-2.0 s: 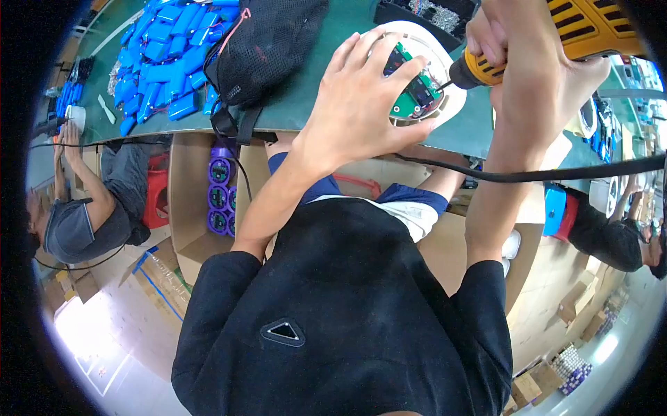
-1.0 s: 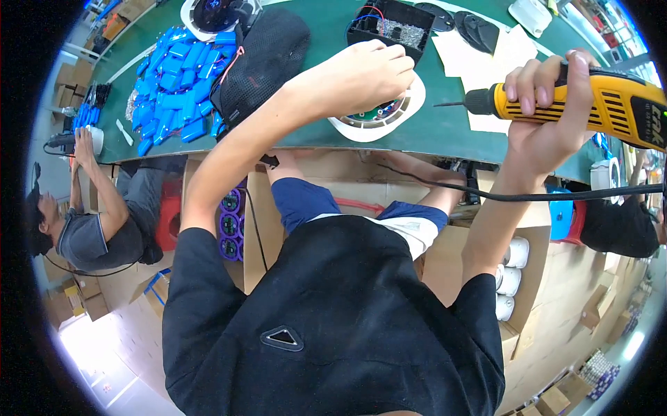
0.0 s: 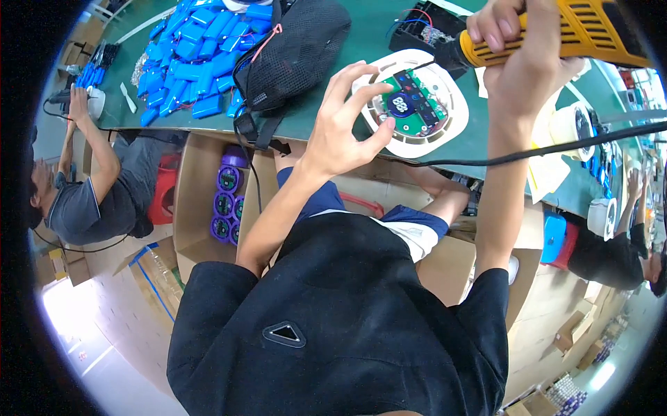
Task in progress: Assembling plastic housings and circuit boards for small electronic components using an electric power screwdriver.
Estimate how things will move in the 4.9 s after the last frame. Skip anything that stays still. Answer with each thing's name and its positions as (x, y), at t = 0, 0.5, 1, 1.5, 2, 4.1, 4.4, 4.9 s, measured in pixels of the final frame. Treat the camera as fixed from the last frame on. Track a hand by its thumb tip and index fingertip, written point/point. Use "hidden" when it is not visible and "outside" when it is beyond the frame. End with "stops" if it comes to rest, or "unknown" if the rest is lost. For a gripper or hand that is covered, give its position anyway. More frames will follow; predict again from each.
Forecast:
yellow electric screwdriver: (547, 33) (507, 35) (499, 37) (458, 20) (563, 100) (487, 42) stops
left hand: (388, 123)/(385, 90) (389, 129)/(377, 90) (389, 130)/(376, 92) (388, 121)/(378, 92) (384, 103)/(381, 92) (376, 114)/(376, 81) stops
right hand: outside outside outside outside (618, 88)/(581, 41) outside/(476, 20) outside/(472, 10) outside/(473, 10)

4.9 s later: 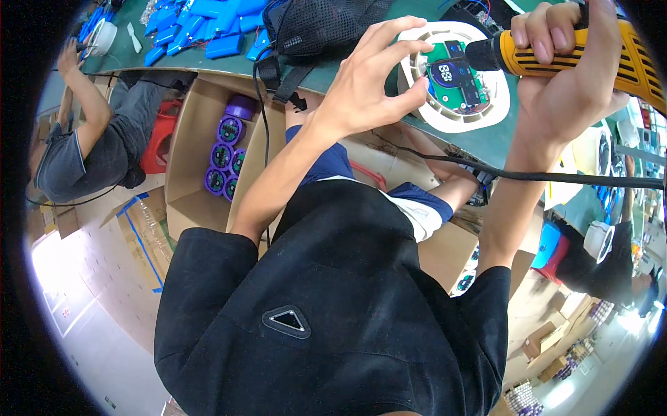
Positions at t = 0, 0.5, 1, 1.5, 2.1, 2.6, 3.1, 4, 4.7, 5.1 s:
yellow electric screwdriver: (584, 54) (572, 37) (599, 69) (624, 199) (620, 200) (611, 196) (601, 182) (598, 195) (598, 147) (590, 89)
white plastic fan housing with circuit board: (454, 77) (453, 78) (451, 75) (451, 75) (451, 75) (451, 75) (451, 75) (452, 66) (439, 44) (446, 51)
left hand: (422, 85)/(429, 50) (415, 65)/(417, 55) (416, 67)/(417, 55) (468, 27)/(462, 10) (411, 72)/(399, 66) outside/(363, 2) outside (414, 69)/(437, 60) (398, 58)/(390, 17) (475, 62)/(495, 26)

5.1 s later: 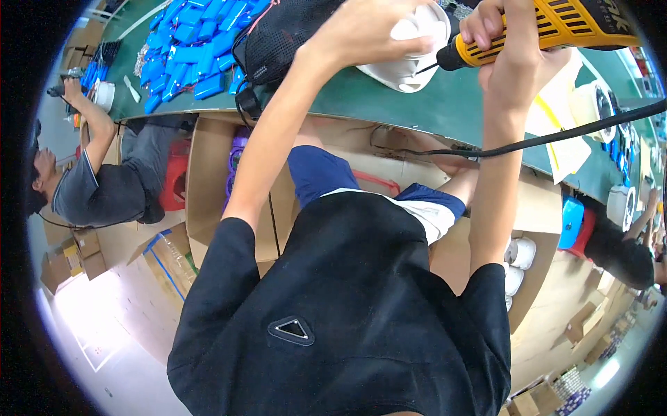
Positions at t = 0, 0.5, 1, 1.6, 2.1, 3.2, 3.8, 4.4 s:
yellow electric screwdriver: (542, 26) (573, 84) (589, 134) (581, 124) (559, 45) (563, 42) (606, 106) (602, 116)
left hand: (432, 45)/(443, 3) (412, 135)/(414, 122) (426, 128)/(440, 114) (395, 42)/(418, 0) (438, 54)/(433, 10) (435, 52)/(432, 9) (431, 69)/(432, 67) (421, 52)/(450, 15)
right hand: outside (585, 54)/(567, 44) (572, 97)/(574, 97) (556, 88)/(556, 84) outside outside (596, 65)/(589, 62) (581, 80)/(581, 69)

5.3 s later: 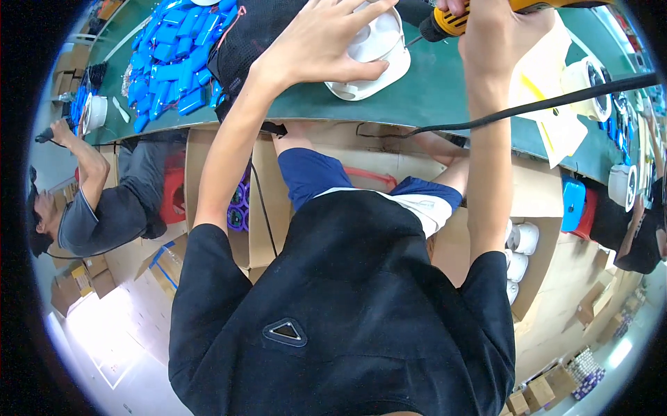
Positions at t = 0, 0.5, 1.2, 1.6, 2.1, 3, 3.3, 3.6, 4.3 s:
yellow electric screwdriver: (511, 5) (510, 1) (515, 4) (521, 2) (429, 12) outside outside outside (436, 1)
white plastic fan housing with circuit board: (368, 50) (366, 49) (366, 50) (367, 49) (367, 52) (365, 45) (347, 35) (354, 50) (355, 50)
left hand: (379, 64)/outside (380, 50)/(387, 11) (381, 63)/outside (381, 63)/outside (385, 65)/(395, 0) (371, 64)/(395, 2) (357, 53)/outside (362, 59)/outside (363, 58)/(389, 1)

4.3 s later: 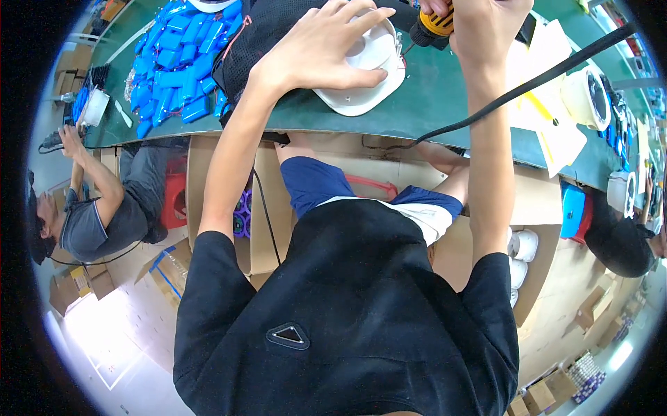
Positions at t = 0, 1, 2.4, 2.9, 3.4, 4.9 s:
yellow electric screwdriver: (443, 19) outside (511, 18) (516, 20) (518, 18) (489, 7)
left hand: (367, 70)/(394, 13) (365, 71)/(394, 15) (361, 76)/(404, 18) (340, 84)/(388, 16) stops

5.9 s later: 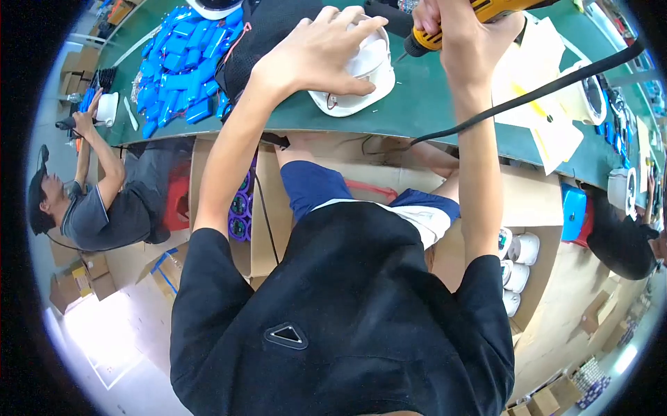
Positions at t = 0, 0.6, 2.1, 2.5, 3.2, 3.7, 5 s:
yellow electric screwdriver: (474, 12) hidden (487, 19) (487, 30) (480, 21) (499, 37) (511, 56)
white plastic fan housing with circuit board: (350, 64) (349, 65) (335, 56) (334, 53) (334, 57) (330, 67) (334, 15)
left hand: (358, 80)/(384, 20) (357, 78)/(386, 21) (360, 80)/(370, 69) (364, 80)/(380, 64) (302, 95)/(293, 89) (295, 104)/(295, 106) (272, 48)/(276, 28)

